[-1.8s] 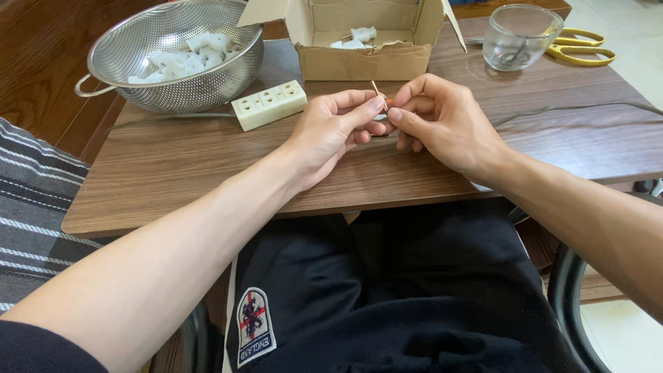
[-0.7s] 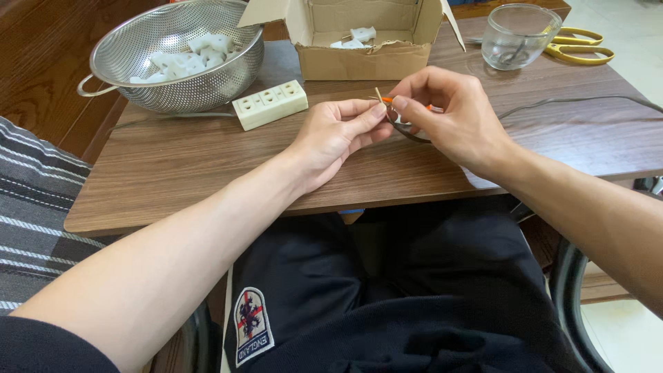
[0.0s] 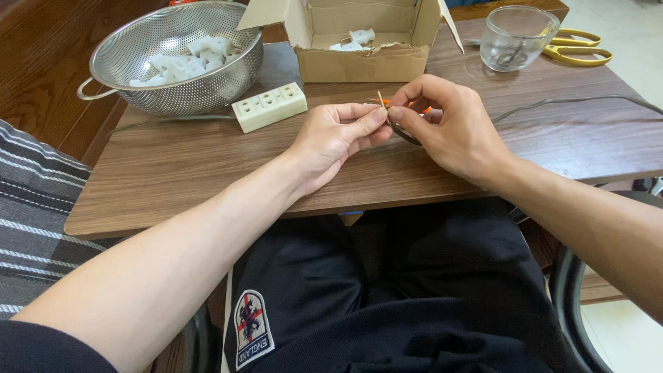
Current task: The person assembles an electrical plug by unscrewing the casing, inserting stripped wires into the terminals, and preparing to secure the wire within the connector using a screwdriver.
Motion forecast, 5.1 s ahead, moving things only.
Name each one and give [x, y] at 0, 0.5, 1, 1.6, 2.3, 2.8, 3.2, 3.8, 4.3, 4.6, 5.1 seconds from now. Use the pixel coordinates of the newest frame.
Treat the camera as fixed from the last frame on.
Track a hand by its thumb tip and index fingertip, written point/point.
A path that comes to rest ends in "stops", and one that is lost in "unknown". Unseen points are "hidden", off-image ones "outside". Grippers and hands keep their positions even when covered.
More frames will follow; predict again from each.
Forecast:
gray electrical cord: [516, 110] [515, 111] [515, 111] [515, 114] [515, 114] [516, 113] [515, 114] [515, 113] [515, 115] [517, 113] [508, 91]

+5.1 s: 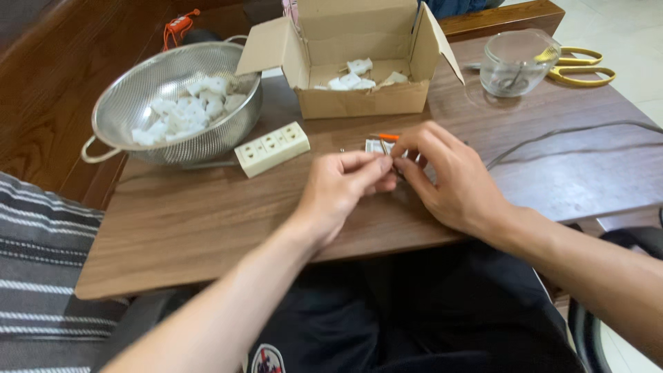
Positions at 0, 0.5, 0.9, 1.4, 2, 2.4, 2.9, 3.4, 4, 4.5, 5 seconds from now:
brass plug pin: [384, 148] [384, 152] [373, 149] [375, 141] [379, 134] [372, 136] [377, 131] [367, 119] [366, 126] [360, 124] [359, 119]
gray electrical cord: [516, 147] [502, 129] [491, 125] [489, 127] [495, 142] [494, 150] [494, 158] [493, 151] [502, 158] [523, 159] [526, 169]
left hand: [390, 163]/[397, 158] [392, 164]/[397, 160] [383, 156]/[389, 157] [383, 148]/[388, 150] [388, 145]/[391, 144] [379, 145]/[386, 145] [384, 141]/[395, 146] [373, 129]/[383, 135] [374, 134]/[384, 142] [367, 134]/[375, 139] [367, 125]/[375, 128]
right hand: [402, 159]/[398, 156] [403, 160]/[397, 156] [407, 168]/[395, 155] [394, 163]/[399, 164] [396, 164]/[396, 165] [392, 168]/[396, 172] [396, 171]/[398, 175] [399, 162]/[399, 167] [398, 167]/[398, 172] [417, 165]/[419, 168] [416, 169]/[412, 179]

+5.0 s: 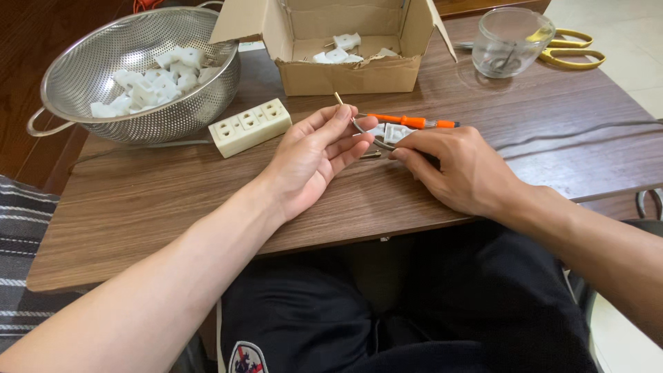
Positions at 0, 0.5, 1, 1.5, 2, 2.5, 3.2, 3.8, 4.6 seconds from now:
gray electrical cord: [515, 143] [509, 156] [508, 156] [526, 122] [478, 137] [453, 147] [451, 143] [429, 141] [455, 125]
orange screwdriver: [413, 122] [413, 122] [413, 122] [413, 121] [444, 88] [416, 105] [425, 112] [418, 122] [417, 96]
right hand: [402, 150]/[399, 161] [392, 153]/[389, 165] [391, 153]/[391, 166] [422, 130]/[418, 111] [457, 86]/[449, 98] [413, 99]/[416, 108] [427, 98]/[427, 113] [423, 101]/[415, 119] [423, 74]/[421, 93]

